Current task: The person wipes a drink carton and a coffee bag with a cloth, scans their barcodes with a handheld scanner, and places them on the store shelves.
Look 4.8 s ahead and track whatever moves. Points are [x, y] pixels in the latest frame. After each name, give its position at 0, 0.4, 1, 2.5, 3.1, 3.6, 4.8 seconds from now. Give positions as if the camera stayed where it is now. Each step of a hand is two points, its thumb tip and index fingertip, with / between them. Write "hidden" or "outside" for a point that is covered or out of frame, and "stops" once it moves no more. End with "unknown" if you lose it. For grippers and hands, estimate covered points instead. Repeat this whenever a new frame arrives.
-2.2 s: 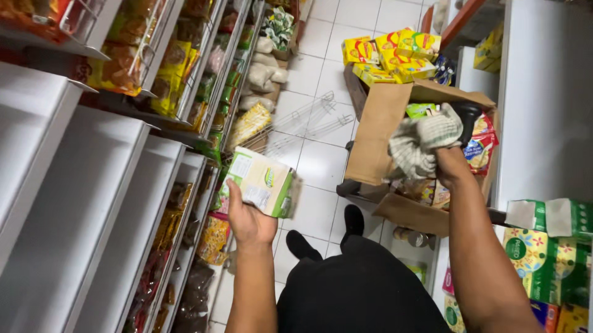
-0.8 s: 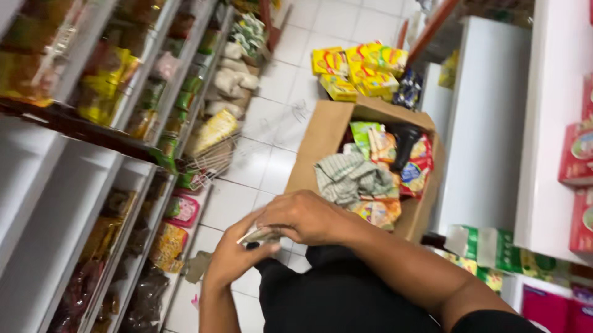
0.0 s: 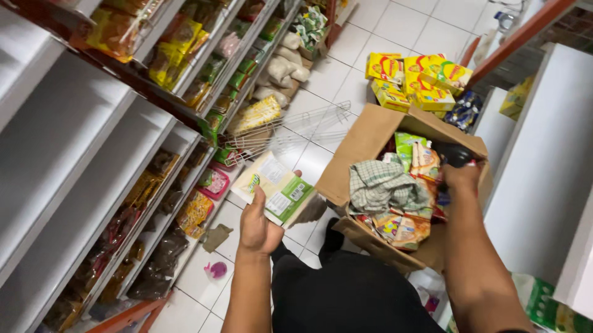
green and cream Bonteh drink sachet pack: [276, 190] [247, 178] [201, 160] [191, 173] [197, 174] [208, 180] [212, 191]
black handheld barcode scanner: [454, 159] [444, 169] [274, 198] [236, 173] [226, 161] [213, 142] [215, 146]
left hand: [256, 184]/[281, 168] [225, 175]/[251, 158] [179, 156]/[204, 140] [188, 178]/[197, 165] [173, 167]/[189, 157] [213, 178]/[219, 165] [216, 190]/[218, 171]
right hand: [443, 167]/[460, 166] [427, 184]/[430, 183] [276, 224]/[280, 200] [239, 196]/[245, 184] [230, 190]/[235, 171] [219, 174]/[225, 158] [220, 173]/[228, 164]

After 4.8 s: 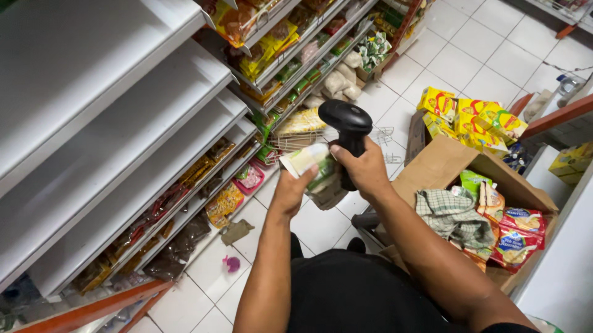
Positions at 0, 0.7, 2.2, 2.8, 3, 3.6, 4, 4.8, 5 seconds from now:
green and cream Bonteh drink sachet pack: [312, 168] [302, 151] [305, 167] [288, 161] [296, 163] [301, 164] [295, 150] [298, 146] [306, 147]
black handheld barcode scanner: [347, 125] [364, 155] [344, 144] [331, 172] [348, 157] [342, 138] [341, 163] [369, 158] [392, 168]
left hand: [316, 168]/[316, 152] [284, 133]/[300, 132] [279, 165]/[305, 149] [282, 154]/[292, 145] [271, 147]/[292, 142] [295, 152]/[303, 144] [282, 135]/[299, 129] [285, 139]/[290, 126] [294, 139]/[296, 126]
right hand: [334, 152]/[339, 146] [347, 184]/[359, 163] [328, 171]/[335, 163] [334, 194]/[345, 174] [336, 184]/[347, 165] [332, 167]/[337, 159] [338, 185]/[350, 162] [364, 185]/[364, 180] [381, 195]/[382, 190]

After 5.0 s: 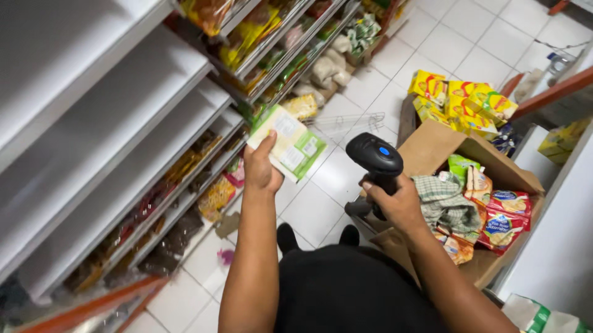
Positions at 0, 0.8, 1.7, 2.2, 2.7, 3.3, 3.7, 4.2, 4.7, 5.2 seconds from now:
green and cream Bonteh drink sachet pack: [287, 142] [354, 149] [266, 182] [212, 193] [224, 187] [270, 171] [319, 165] [363, 177] [354, 190] [329, 188]
black handheld barcode scanner: [375, 159] [420, 159] [338, 207] [283, 220] [289, 218] [339, 210] [385, 206] [419, 222] [415, 231] [396, 229]
left hand: [274, 135]/[276, 122] [358, 147]/[364, 131] [274, 189]/[272, 161] [221, 202]/[220, 175] [229, 194]/[233, 168] [279, 178]/[280, 151] [326, 172]/[326, 144] [368, 184]/[373, 163] [362, 197]/[361, 171] [336, 197]/[334, 170]
right hand: [365, 188]/[366, 182] [402, 185]/[404, 178] [334, 235]/[336, 220] [282, 247]/[286, 227] [286, 247]/[293, 225] [334, 238]/[340, 215] [380, 234]/[385, 208] [414, 251]/[423, 225] [412, 259]/[419, 235] [393, 258]/[395, 234]

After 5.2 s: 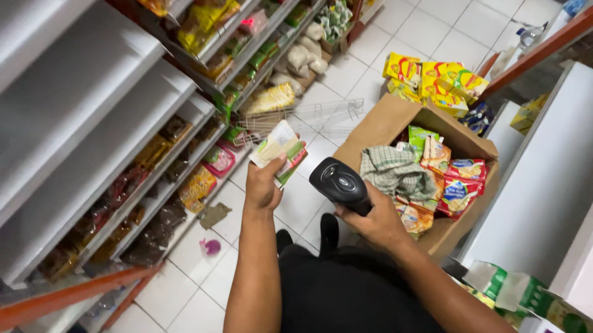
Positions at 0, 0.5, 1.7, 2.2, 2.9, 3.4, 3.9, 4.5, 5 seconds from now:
green and cream Bonteh drink sachet pack: [280, 151] [262, 137] [272, 125] [283, 127] [284, 128] [285, 130] [286, 130] [285, 180] [246, 174]
black handheld barcode scanner: [341, 184] [311, 173] [320, 159] [332, 160] [337, 161] [343, 162] [362, 155] [448, 161] [451, 168]
left hand: [285, 158]/[285, 134] [267, 142]/[271, 118] [275, 130]/[278, 104] [286, 132]/[291, 108] [287, 133]/[290, 109] [289, 134]/[293, 112] [289, 132]/[291, 114] [278, 167]/[284, 167] [198, 196]/[230, 183]
right hand: [337, 211]/[341, 190] [310, 201]/[319, 181] [318, 188]/[326, 171] [330, 190]/[336, 172] [334, 190]/[340, 173] [339, 193]/[345, 174] [357, 185]/[374, 162] [436, 174]/[451, 166] [276, 182]/[275, 181]

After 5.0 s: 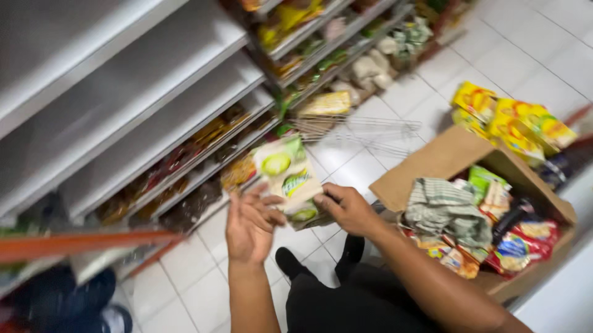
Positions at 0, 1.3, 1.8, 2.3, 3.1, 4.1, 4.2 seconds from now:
green and cream Bonteh drink sachet pack: [289, 180] [205, 224] [224, 206] [303, 187] [284, 144] [191, 150] [186, 157]
left hand: [240, 192]/[272, 186] [178, 219]/[193, 205] [221, 207]/[221, 193] [290, 196]/[284, 174] [281, 144]/[279, 132] [177, 140]/[200, 151] [170, 140]/[194, 157]
right hand: [316, 194]/[315, 193] [200, 246]/[190, 209] [238, 241]/[249, 192] [320, 186]/[320, 177] [292, 178]/[308, 133] [198, 168]/[182, 121] [194, 173]/[176, 128]

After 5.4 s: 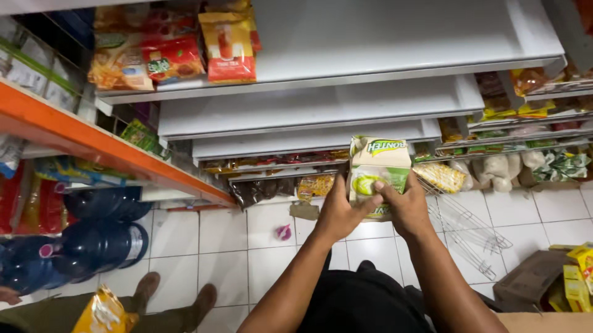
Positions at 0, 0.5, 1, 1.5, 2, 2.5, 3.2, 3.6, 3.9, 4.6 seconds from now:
green and cream Bonteh drink sachet pack: [378, 173] [511, 223] [544, 287] [483, 248] [459, 216] [429, 178] [350, 47] [258, 40] [252, 41] [266, 13]
left hand: [375, 195]/[350, 161] [450, 205]/[450, 218] [543, 266]/[554, 248] [485, 262]/[487, 210] [460, 225]/[457, 194] [431, 176]/[425, 157] [328, 64]/[320, 53] [261, 77]/[253, 73] [229, 38]/[186, 7] outside
right hand: [377, 185]/[384, 163] [471, 235]/[503, 217] outside/[577, 297] [507, 266]/[504, 251] [479, 225]/[483, 214] [448, 181]/[450, 176] [369, 57]/[385, 16] [271, 1]/outside outside outside

